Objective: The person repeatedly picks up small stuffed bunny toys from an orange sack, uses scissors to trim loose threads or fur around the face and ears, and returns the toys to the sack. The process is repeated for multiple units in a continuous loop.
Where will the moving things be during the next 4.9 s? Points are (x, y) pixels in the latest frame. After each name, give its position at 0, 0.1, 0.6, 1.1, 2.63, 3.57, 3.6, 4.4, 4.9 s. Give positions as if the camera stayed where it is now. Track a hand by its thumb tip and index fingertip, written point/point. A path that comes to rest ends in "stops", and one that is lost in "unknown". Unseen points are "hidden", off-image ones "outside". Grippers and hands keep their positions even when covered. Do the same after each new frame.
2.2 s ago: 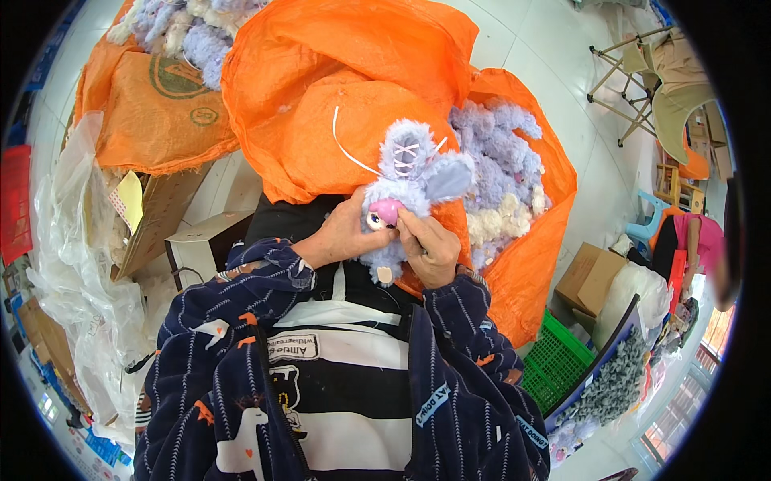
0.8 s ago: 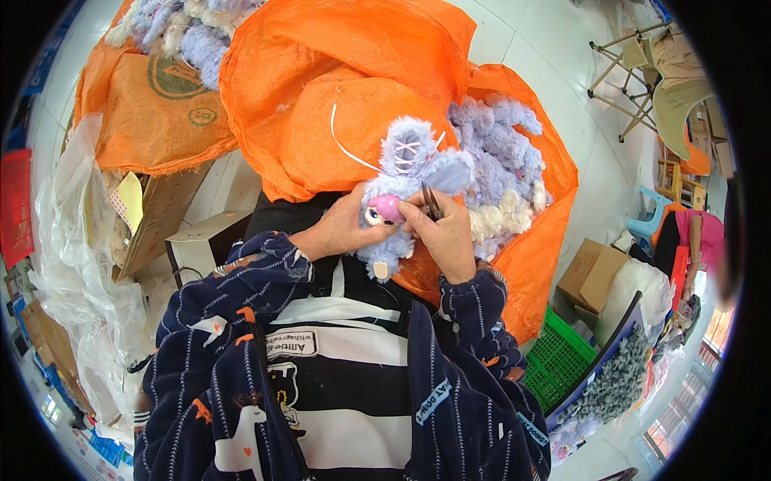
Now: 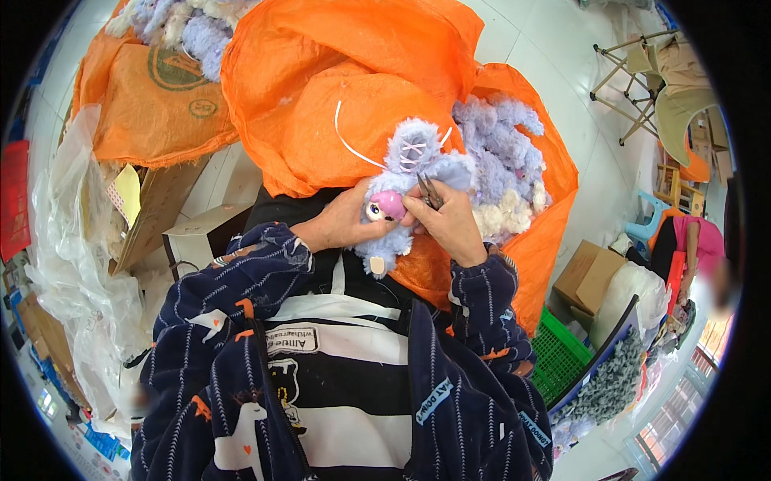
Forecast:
purple plush bunny with pink hair: (392, 197) (391, 196) (391, 197) (391, 198) (391, 196) (390, 215) (386, 216) (369, 221) (369, 220)
small dark thread scissors: (430, 192) (430, 192) (431, 190) (428, 189) (422, 228) (429, 221) (425, 222) (404, 230) (404, 226)
left hand: (390, 226)/(393, 189) (391, 226)/(392, 188) (391, 227)/(394, 190) (389, 225)/(389, 188) (390, 224)/(392, 184) (367, 239)/(373, 189) (361, 237)/(368, 187) (361, 239)/(357, 200) (359, 236)/(359, 201)
right hand: (409, 200)/(408, 202) (410, 200)/(409, 203) (409, 200)/(408, 203) (408, 202)/(409, 205) (404, 217)/(405, 204) (394, 224)/(420, 195) (393, 226)/(419, 198) (372, 232)/(389, 204) (372, 231)/(387, 204)

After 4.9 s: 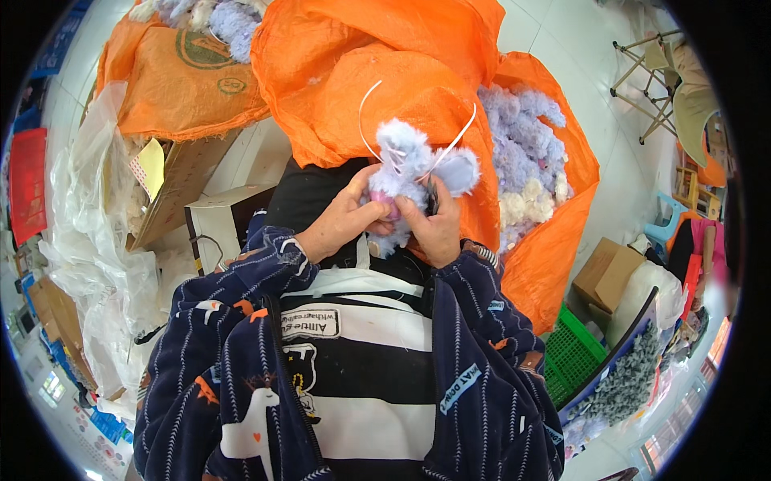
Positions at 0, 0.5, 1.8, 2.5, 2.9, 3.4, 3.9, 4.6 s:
small dark thread scissors: (431, 198) (430, 195) (431, 189) (437, 181) (434, 180) (438, 178) (443, 171) (468, 167)
left hand: (387, 206)/(387, 174) (386, 203)/(388, 173) (388, 198)/(387, 169) (393, 210)/(389, 162) (397, 211)/(396, 162) (397, 211)/(395, 164) (397, 202)/(392, 163) (362, 198)/(370, 173)
right hand: (399, 202)/(414, 177) (400, 198)/(414, 176) (401, 193)/(415, 173) (405, 195)/(422, 168) (408, 198)/(428, 163) (410, 198)/(417, 164) (416, 183)/(423, 158) (436, 178)/(437, 148)

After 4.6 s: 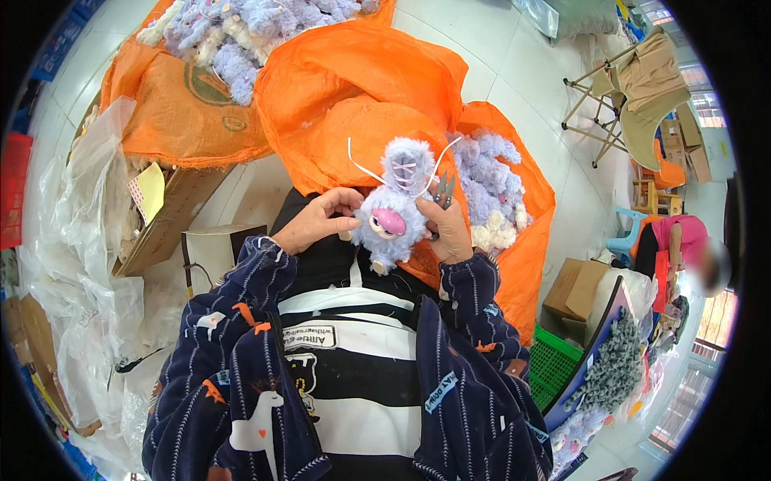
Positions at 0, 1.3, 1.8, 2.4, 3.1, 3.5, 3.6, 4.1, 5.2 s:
purple plush bunny with pink hair: (393, 214) (398, 208) (393, 195) (364, 167) hidden hidden hidden hidden hidden
white plush bunny with yellow hair: (494, 233) (494, 233) (494, 233) (494, 233) (494, 233) (494, 233) (494, 233) (489, 235) (471, 173)
small dark thread scissors: (443, 192) (472, 198) (394, 248) (436, 233) (437, 229) hidden hidden hidden hidden
left hand: (357, 222)/(362, 203) (370, 235)/(379, 223) (358, 225)/(368, 203) (346, 221)/(358, 194) (336, 119)/(342, 103) (336, 167)/(339, 157) (334, 164)/(339, 152) (339, 166)/(342, 159) (419, 196)/(431, 188)
right hand: (419, 202)/(417, 180) (459, 185)/(469, 176) (386, 255)/(391, 240) (409, 233)/(413, 220) (419, 226)/(416, 224) (485, 224)/(487, 221) (463, 229)/(465, 231) (450, 240)/(461, 239) (478, 214)/(461, 201)

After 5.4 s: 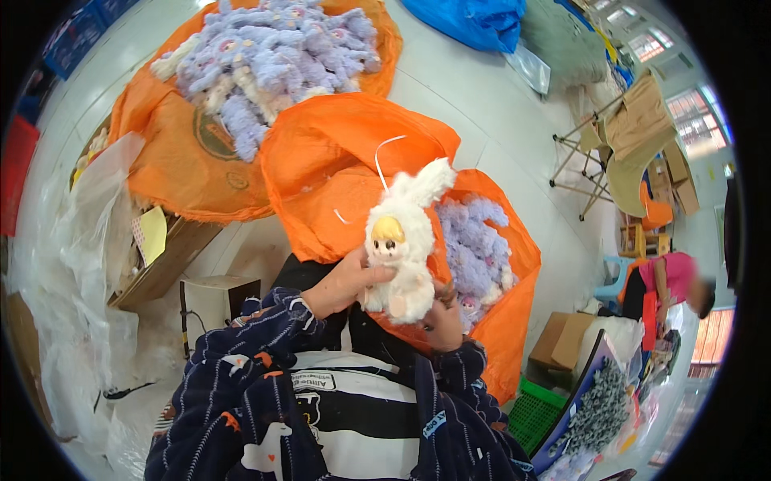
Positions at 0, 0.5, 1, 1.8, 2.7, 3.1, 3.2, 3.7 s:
white plush bunny with yellow hair: (400, 250) (380, 292) (398, 300) (371, 259) (359, 244) (347, 255) (328, 222) (255, 2)
small dark thread scissors: (445, 295) (429, 282) (456, 274) (412, 302) (402, 292) (386, 306) (390, 307) (433, 290)
left hand: (392, 273)/(399, 248) (379, 284)/(389, 274) (363, 332)/(379, 301) (361, 288)/(373, 273) (355, 276)/(363, 259) (336, 276)/(343, 262) (316, 236)/(328, 223) (340, 223)/(340, 207)
right hand: (427, 293)/(418, 281) (401, 278)/(401, 268) (430, 266)/(429, 254) (398, 295)/(398, 284) (380, 297)/(383, 296) (367, 310)/(370, 304) (371, 308)/(373, 307) (415, 286)/(414, 288)

